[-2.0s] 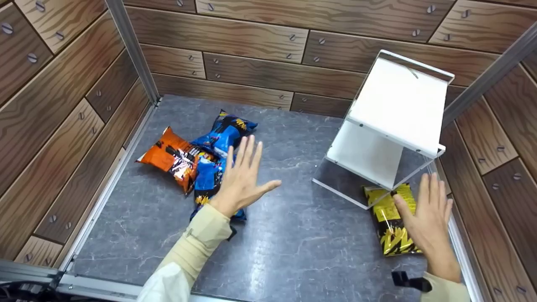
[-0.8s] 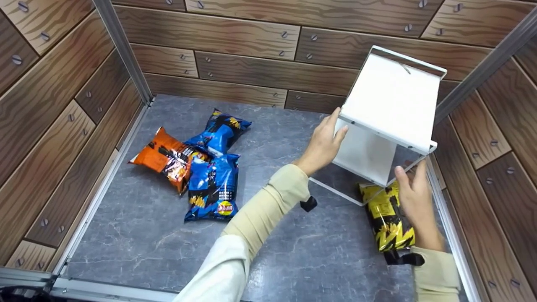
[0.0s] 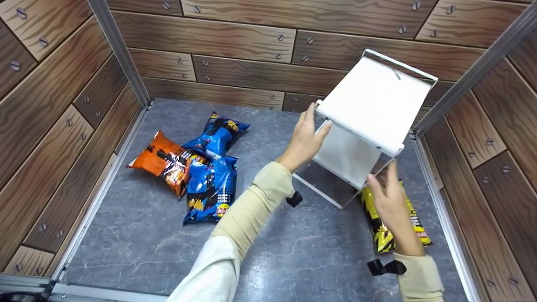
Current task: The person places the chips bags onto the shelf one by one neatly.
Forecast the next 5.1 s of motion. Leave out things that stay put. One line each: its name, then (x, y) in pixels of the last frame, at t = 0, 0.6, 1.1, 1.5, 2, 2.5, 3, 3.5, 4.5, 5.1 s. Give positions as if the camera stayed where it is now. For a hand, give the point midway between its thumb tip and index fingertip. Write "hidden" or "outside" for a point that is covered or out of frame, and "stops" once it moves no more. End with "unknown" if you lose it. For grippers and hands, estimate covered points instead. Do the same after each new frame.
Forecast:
white two-tier shelf: (362, 122) (351, 120) (348, 119) (351, 116) (349, 116) (348, 116) (346, 116) (339, 117) (328, 113) (322, 112)
left hand: (327, 117) (313, 109) (335, 118) (358, 137) (357, 138) (355, 139) (342, 136) (329, 130) (301, 111) (282, 99)
right hand: (383, 167) (348, 165) (353, 157) (409, 116) (425, 96) (423, 97) (420, 103) (419, 108) (405, 118) (392, 127)

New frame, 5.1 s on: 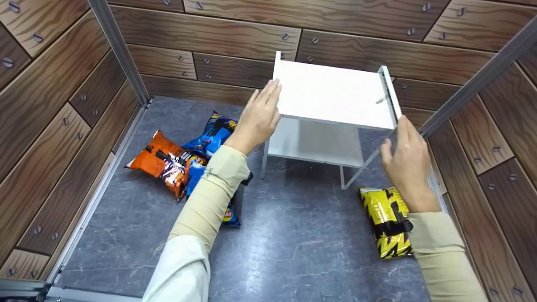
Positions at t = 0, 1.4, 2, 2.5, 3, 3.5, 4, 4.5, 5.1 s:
yellow and black chips bag: (392, 221) (392, 221) (394, 219) (394, 216) (397, 209) (401, 205) (397, 213) (390, 215) (388, 215)
right hand: (399, 133) (396, 203) (386, 218) (396, 215) (409, 208) (411, 208) (403, 219) (402, 230) (407, 214)

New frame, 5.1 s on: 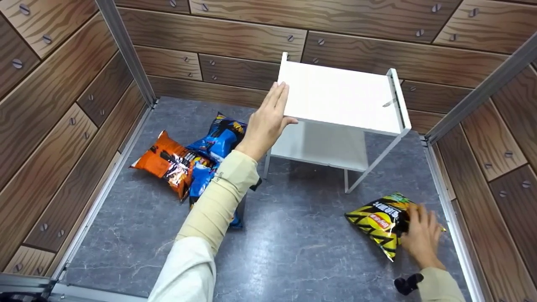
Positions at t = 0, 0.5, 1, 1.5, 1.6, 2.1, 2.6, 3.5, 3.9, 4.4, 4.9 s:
yellow and black chips bag: (393, 221) (392, 220) (396, 222) (396, 224) (396, 224) (396, 225) (396, 223) (393, 219) (395, 219) (399, 216) (399, 209)
right hand: (413, 221) (410, 226) (410, 224) (406, 227) (403, 228) (412, 220) (401, 224) (388, 233) (392, 232) (404, 231) (411, 227)

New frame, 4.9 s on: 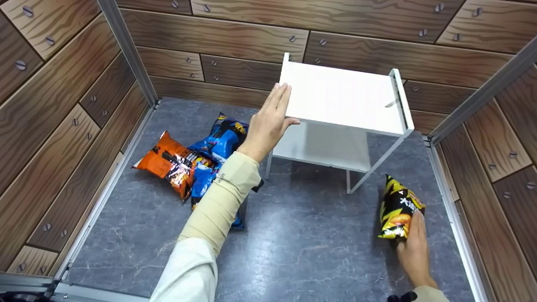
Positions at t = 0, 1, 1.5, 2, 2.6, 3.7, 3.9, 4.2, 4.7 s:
yellow and black chips bag: (401, 211) (424, 180) (436, 154) (442, 118) (417, 90) (373, 87) (371, 89) (370, 90) (367, 92)
right hand: (414, 229) (441, 202) (455, 176) (463, 140) (440, 106) (374, 107) (370, 109) (369, 109) (384, 113)

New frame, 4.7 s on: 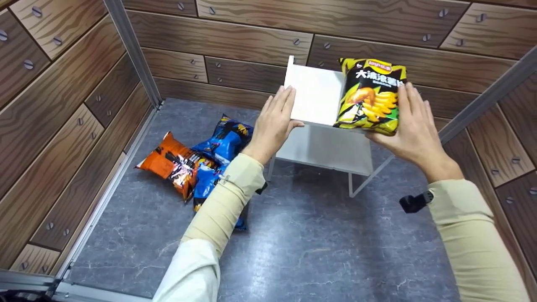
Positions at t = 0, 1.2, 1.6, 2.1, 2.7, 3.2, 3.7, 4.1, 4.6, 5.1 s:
blue chips bag: (206, 184) (206, 184) (206, 184) (206, 184) (206, 184) (219, 198) (219, 198) (221, 200) (226, 193) (230, 180)
right hand: (388, 116) (400, 126) stops

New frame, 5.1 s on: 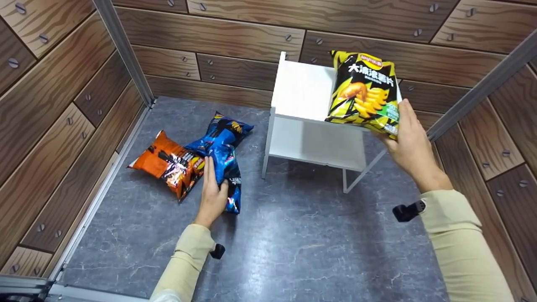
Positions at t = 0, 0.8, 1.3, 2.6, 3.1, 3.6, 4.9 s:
blue chips bag: (223, 178) (223, 192) (224, 193) (223, 205) (224, 202) (228, 204) (241, 209)
left hand: (228, 172) (216, 184) (210, 187) (236, 204) (237, 206) (237, 196) (259, 228)

